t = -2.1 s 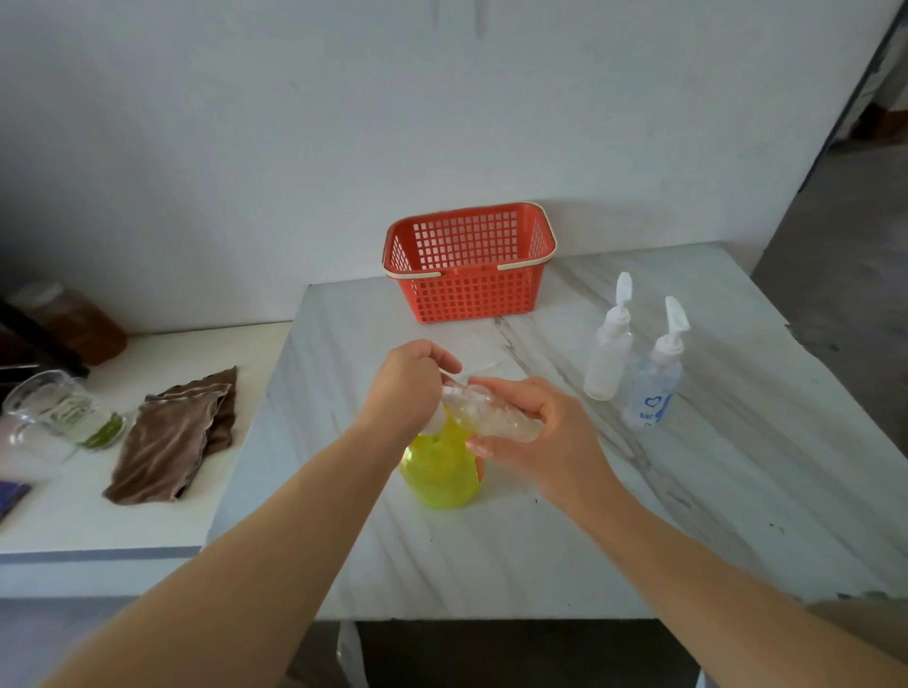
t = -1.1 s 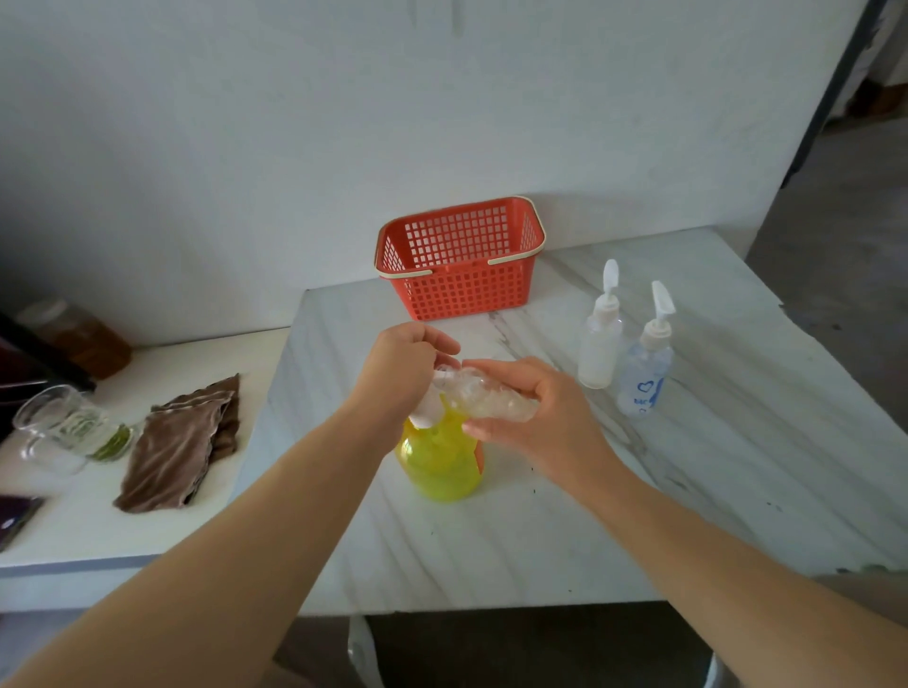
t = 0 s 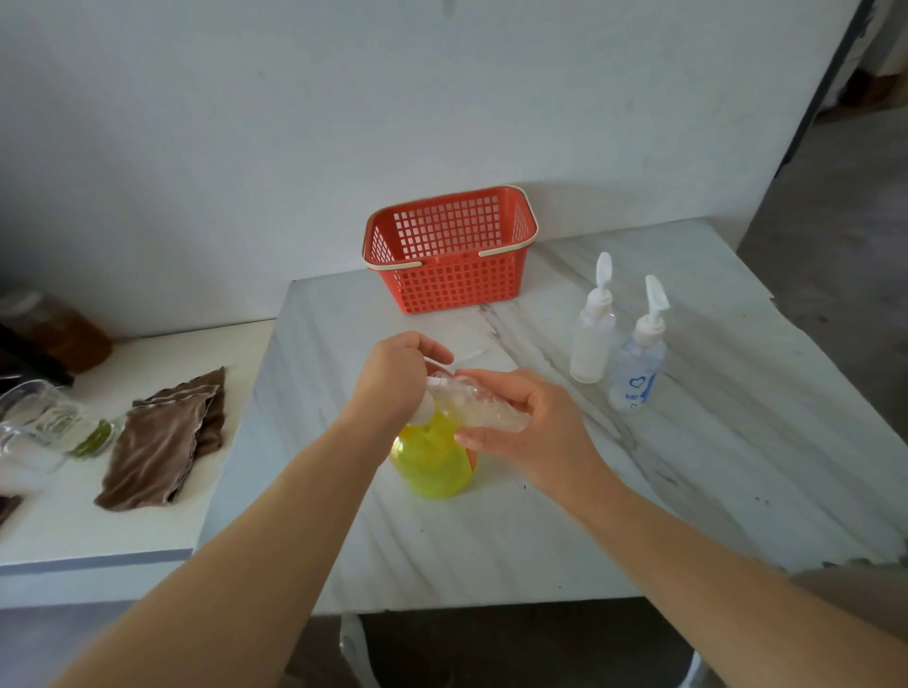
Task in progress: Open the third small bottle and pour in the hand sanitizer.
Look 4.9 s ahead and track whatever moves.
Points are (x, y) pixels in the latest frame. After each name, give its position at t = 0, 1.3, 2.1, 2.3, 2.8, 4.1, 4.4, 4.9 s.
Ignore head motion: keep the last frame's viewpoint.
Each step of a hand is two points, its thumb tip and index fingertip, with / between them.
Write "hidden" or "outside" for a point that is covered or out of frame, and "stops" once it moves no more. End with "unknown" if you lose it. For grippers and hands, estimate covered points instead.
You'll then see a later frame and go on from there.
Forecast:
left hand: (412, 366)/(453, 359) (423, 368)/(455, 361) (419, 362)/(453, 364) (416, 370)/(452, 372) (426, 361)/(451, 359) (416, 364)/(443, 342) (415, 351)/(439, 328) (411, 365)/(449, 352)

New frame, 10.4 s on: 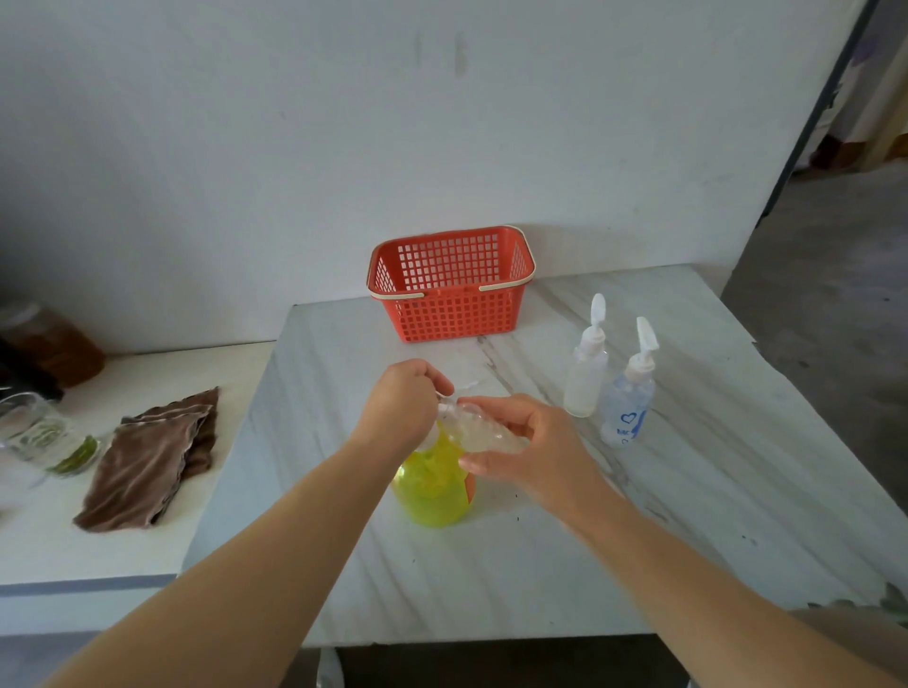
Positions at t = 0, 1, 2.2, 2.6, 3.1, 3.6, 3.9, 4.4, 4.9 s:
left hand: (413, 392)/(453, 391) (422, 390)/(459, 390) (418, 387)/(458, 389) (425, 389)/(461, 390) (423, 394)/(461, 391) (429, 385)/(464, 381) (425, 395)/(461, 391) (432, 385)/(464, 380) (424, 394)/(463, 392)

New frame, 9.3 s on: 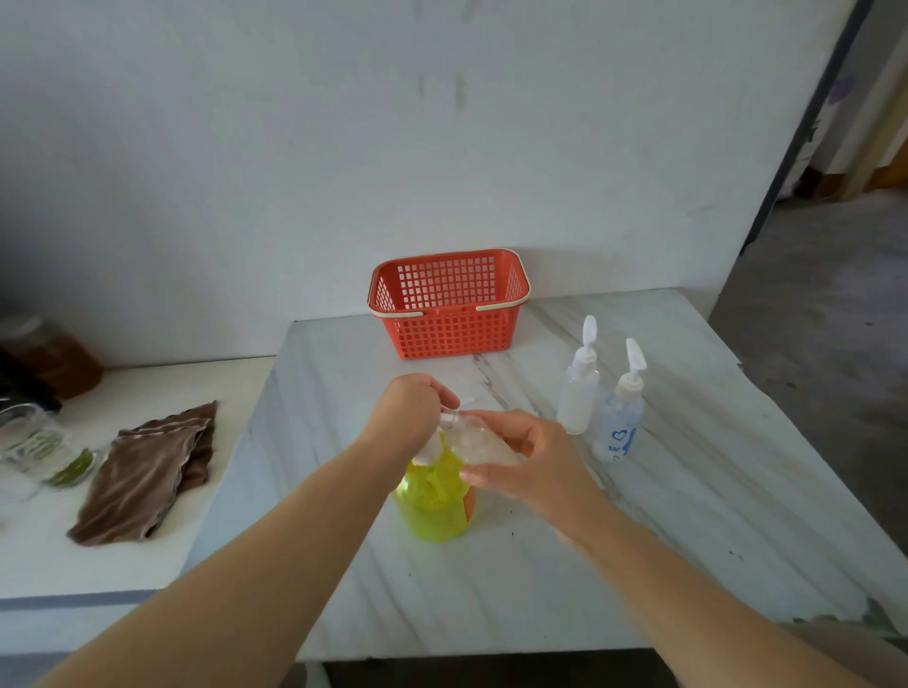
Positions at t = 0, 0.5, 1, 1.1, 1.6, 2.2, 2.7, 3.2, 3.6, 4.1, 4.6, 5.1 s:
small translucent bottle: (482, 445) (483, 451) (484, 443) (485, 446) (484, 449) (505, 428) (499, 410) (518, 440) (531, 470) (487, 517) (487, 534) (472, 512)
white pump cap with tube: hidden hidden hidden hidden hidden (388, 436) (392, 420) (333, 375) (318, 406) (418, 452) (424, 450) (414, 412)
left hand: (424, 404)/(459, 402) (419, 412)/(457, 411) (420, 402)/(457, 399) (422, 404)/(458, 402) (431, 376)/(454, 401) (375, 415)/(380, 403) (389, 422)/(391, 411) (355, 387)/(355, 363) (332, 419)/(337, 383) (437, 466)/(458, 434) (448, 503)/(482, 330) (472, 458)/(436, 433)
right hand: (462, 479)/(457, 419) (462, 481)/(457, 423) (459, 478)/(458, 417) (460, 479)/(462, 419) (457, 483)/(456, 420) (480, 449)/(486, 399) (478, 427)/(481, 382) (492, 453)/(502, 402) (496, 486)/(505, 425) (451, 531)/(464, 471) (447, 543)/(467, 473) (418, 515)/(460, 457)

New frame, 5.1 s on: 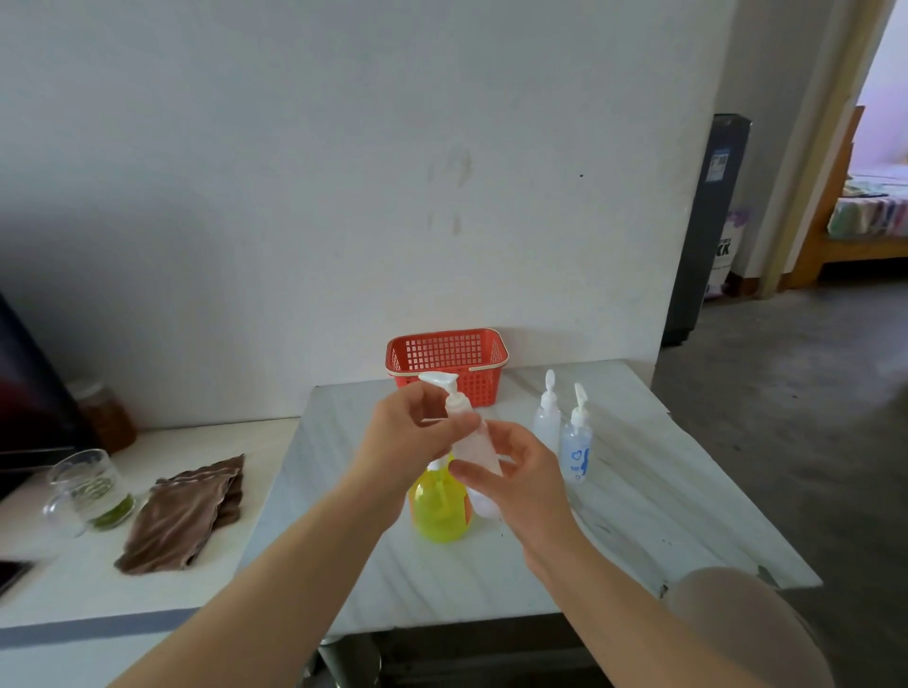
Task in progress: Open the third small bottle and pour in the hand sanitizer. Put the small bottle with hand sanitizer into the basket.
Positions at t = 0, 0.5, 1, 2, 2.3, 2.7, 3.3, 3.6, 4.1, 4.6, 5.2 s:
small translucent bottle: (478, 460) (477, 465) (467, 462) (467, 456) (461, 458) (462, 461) (469, 375) (470, 361) (450, 328) (457, 340) (457, 355)
white pump cap with tube: (450, 390) (458, 385) (449, 386) (436, 382) (434, 377) (459, 373) (461, 312) (457, 307) (427, 279) (450, 307) (451, 324)
small translucent pump bottle: (548, 420) (548, 420) (548, 420) (548, 420) (548, 420) (548, 420) (548, 420) (545, 423) (510, 338) (482, 332) (478, 352)
left hand: (479, 419)/(459, 409) (489, 415)/(463, 399) (478, 397)/(450, 403) (453, 396)/(455, 408) (448, 386)/(452, 409) (473, 387)/(467, 397) (475, 326)/(469, 331) (472, 322)/(468, 319) (443, 287)/(438, 287) (459, 312)/(455, 311) (459, 330)/(455, 327)
right hand: (447, 463)/(471, 428) (446, 461)/(471, 432) (439, 459)/(459, 432) (440, 448)/(452, 421) (437, 446)/(440, 412) (451, 448)/(440, 428) (540, 392)/(535, 361) (547, 396)/(532, 392) (507, 312)/(501, 296) (474, 310)/(471, 299) (477, 334)/(470, 319)

